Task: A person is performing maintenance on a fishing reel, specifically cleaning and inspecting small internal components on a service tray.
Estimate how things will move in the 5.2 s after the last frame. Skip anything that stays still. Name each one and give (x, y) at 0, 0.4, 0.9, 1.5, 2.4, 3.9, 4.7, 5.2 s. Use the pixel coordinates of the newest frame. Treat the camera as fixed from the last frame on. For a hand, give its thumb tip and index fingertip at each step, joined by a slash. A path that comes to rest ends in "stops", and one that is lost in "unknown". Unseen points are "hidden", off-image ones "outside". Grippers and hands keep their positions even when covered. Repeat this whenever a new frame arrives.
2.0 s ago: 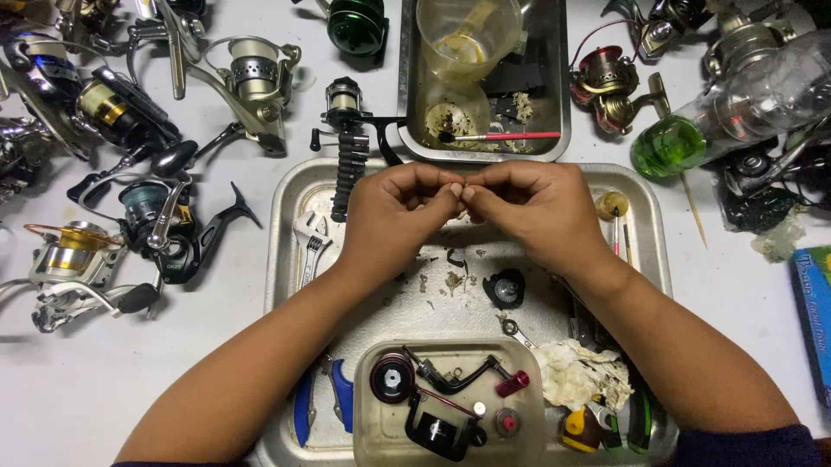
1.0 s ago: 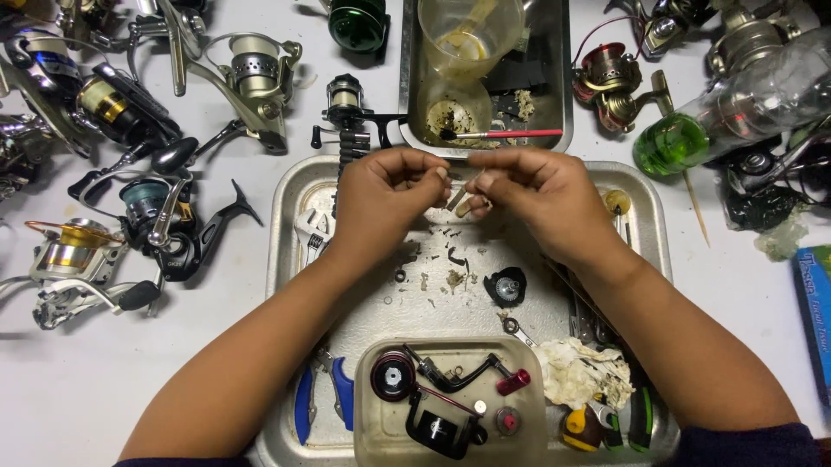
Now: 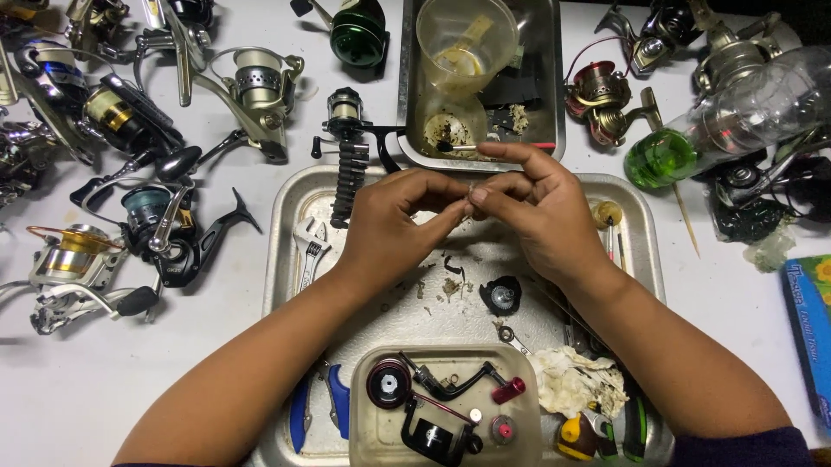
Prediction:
tiny metal reel part: (469, 193) (466, 194) (469, 193) (467, 201) (472, 195) (473, 195) (472, 210) (469, 211)
left hand: (468, 202)/(464, 188) (451, 197)/(459, 184) (460, 200)/(462, 184) (458, 202)/(466, 184) (461, 201)/(463, 187) (467, 203)/(467, 184) (466, 217)/(466, 208) (461, 215)/(464, 207)
right hand: (470, 199)/(479, 148) (473, 198)/(472, 170) (476, 199)/(479, 158) (478, 201)/(495, 160) (481, 202)/(487, 186) (476, 201)/(474, 200) (471, 208)/(471, 218) (476, 206)/(473, 214)

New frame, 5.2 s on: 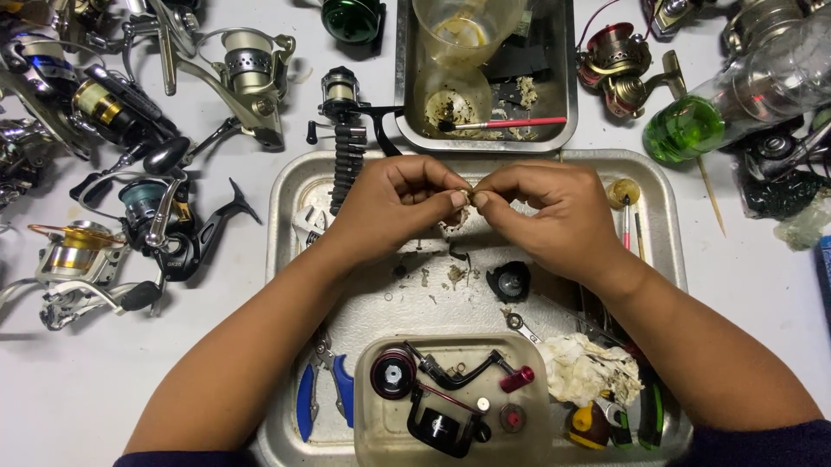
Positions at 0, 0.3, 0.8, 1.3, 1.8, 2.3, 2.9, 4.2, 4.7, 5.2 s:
tiny metal reel part: (470, 195) (469, 193) (465, 182) (469, 183) (467, 177) (465, 177) (467, 180) (445, 155) (448, 156) (467, 180)
left hand: (461, 199)/(466, 191) (465, 205)/(463, 191) (470, 188)/(464, 179) (460, 181)/(464, 187) (453, 174)/(456, 182) (457, 178)/(463, 184) (459, 178)/(465, 184) (434, 158)/(442, 164) (440, 159)/(446, 165) (459, 175)/(465, 180)
right hand: (476, 190)/(474, 198) (476, 189)/(473, 201) (467, 194)/(468, 170) (478, 177)/(469, 180) (476, 173)/(466, 175) (476, 186)/(468, 170) (473, 182)/(472, 179) (508, 150)/(499, 130) (503, 160)/(499, 154) (471, 188)/(469, 172)

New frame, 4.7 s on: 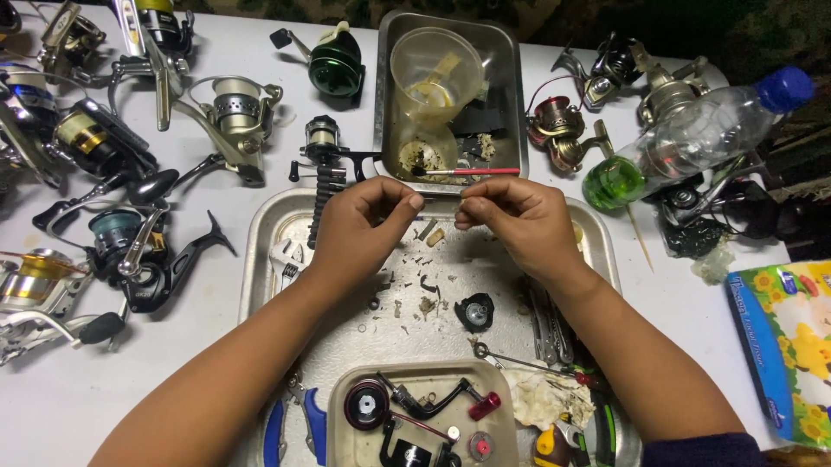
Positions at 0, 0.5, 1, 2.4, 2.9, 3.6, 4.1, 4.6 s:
tiny metal reel part: (422, 197) (439, 219) (439, 221) (440, 221) (439, 222) (422, 206) (437, 220) (438, 223)
left hand: (416, 200)/(421, 205) (432, 214)/(437, 218) (431, 221)/(434, 228) (436, 218)/(437, 226) (435, 221)/(436, 227) (415, 205)/(419, 216) (429, 213)/(433, 222) (431, 221)/(436, 229)
right hand: (469, 202)/(466, 197) (442, 226)/(440, 212) (441, 222)/(438, 223) (446, 222)/(439, 216) (449, 223)/(442, 219) (454, 219)/(449, 215) (448, 229)/(442, 217) (443, 221)/(435, 230)

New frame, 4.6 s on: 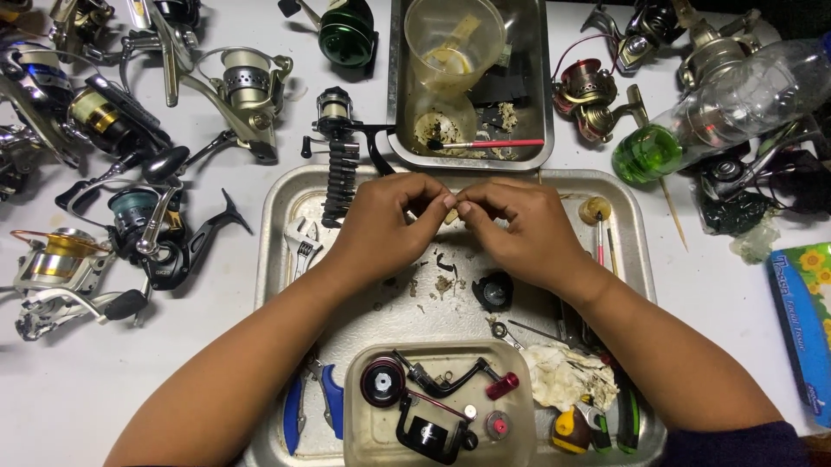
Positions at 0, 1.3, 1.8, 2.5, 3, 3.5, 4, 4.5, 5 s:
tiny metal reel part: (454, 198) (455, 198) (451, 194) (437, 173) (446, 187) (433, 176) (408, 155) (412, 156) (419, 161)
small gray sandpaper strip: (444, 208) (444, 208) (444, 208) (444, 208) (444, 208) (444, 208) (440, 210) (456, 161) (452, 182)
left hand: (447, 196)/(452, 204) (446, 193)/(456, 199) (439, 186)/(445, 193) (430, 172)/(433, 182) (442, 185)/(436, 195) (430, 178)/(429, 185) (405, 154)/(404, 164) (406, 156)/(409, 162) (410, 158)/(415, 165)
right hand: (459, 196)/(452, 206) (460, 202)/(450, 211) (463, 198)/(453, 206) (462, 200)/(454, 191) (455, 192)/(466, 199) (464, 188)/(456, 185) (463, 196)/(446, 191) (471, 167)/(468, 173) (460, 181)/(454, 171)

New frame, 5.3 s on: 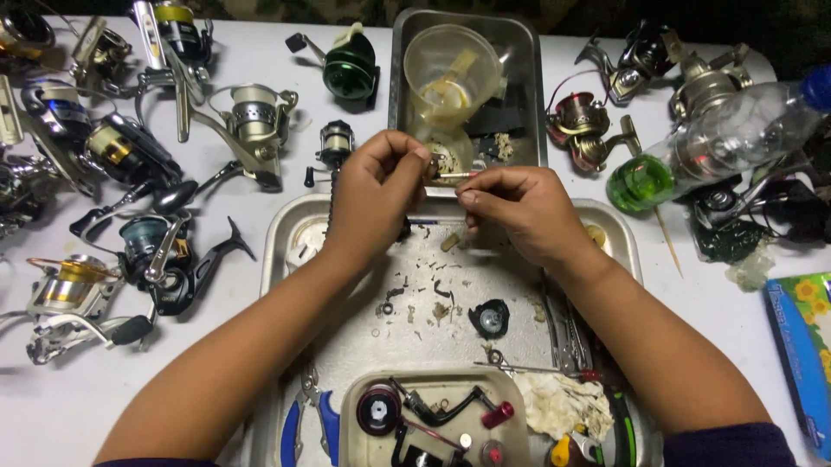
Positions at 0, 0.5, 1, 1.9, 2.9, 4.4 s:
tiny metal reel part: (427, 153) (437, 188) (439, 195) (450, 195) (453, 211) (450, 206)
left hand: (421, 154)/(428, 161) (429, 187)/(434, 193) (434, 195)/(441, 200) (441, 196)/(448, 200) (448, 213)/(442, 235) (449, 209)/(445, 234)
right hand: (463, 201)/(458, 191) (469, 187)/(471, 191) (468, 188)/(466, 174) (466, 203)/(458, 188) (459, 204)/(449, 205) (457, 200)/(449, 209)

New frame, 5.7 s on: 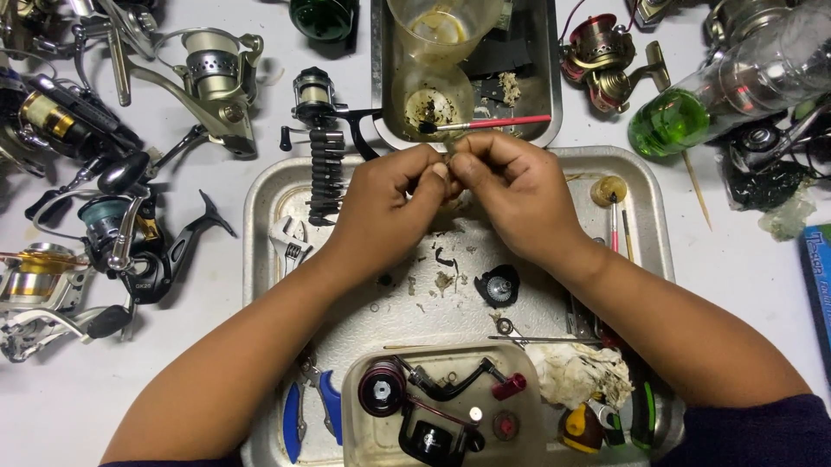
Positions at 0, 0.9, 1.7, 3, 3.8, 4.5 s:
tiny metal reel part: (445, 165) (445, 170) (442, 164) (449, 167) (440, 156) (395, 124)
small gray sandpaper strip: (449, 150) (443, 156) (441, 152) (454, 146) (445, 148) (438, 190)
left hand: (442, 170)/(444, 194) (442, 173)/(442, 199) (439, 166)/(436, 195) (448, 172)/(445, 198) (436, 161)/(447, 188) (394, 125)/(408, 155)
right hand: (454, 158)/(445, 164) (454, 164)/(447, 172) (453, 161)/(444, 164) (461, 151)/(443, 167) (450, 155)/(444, 148) (445, 194)/(446, 184)

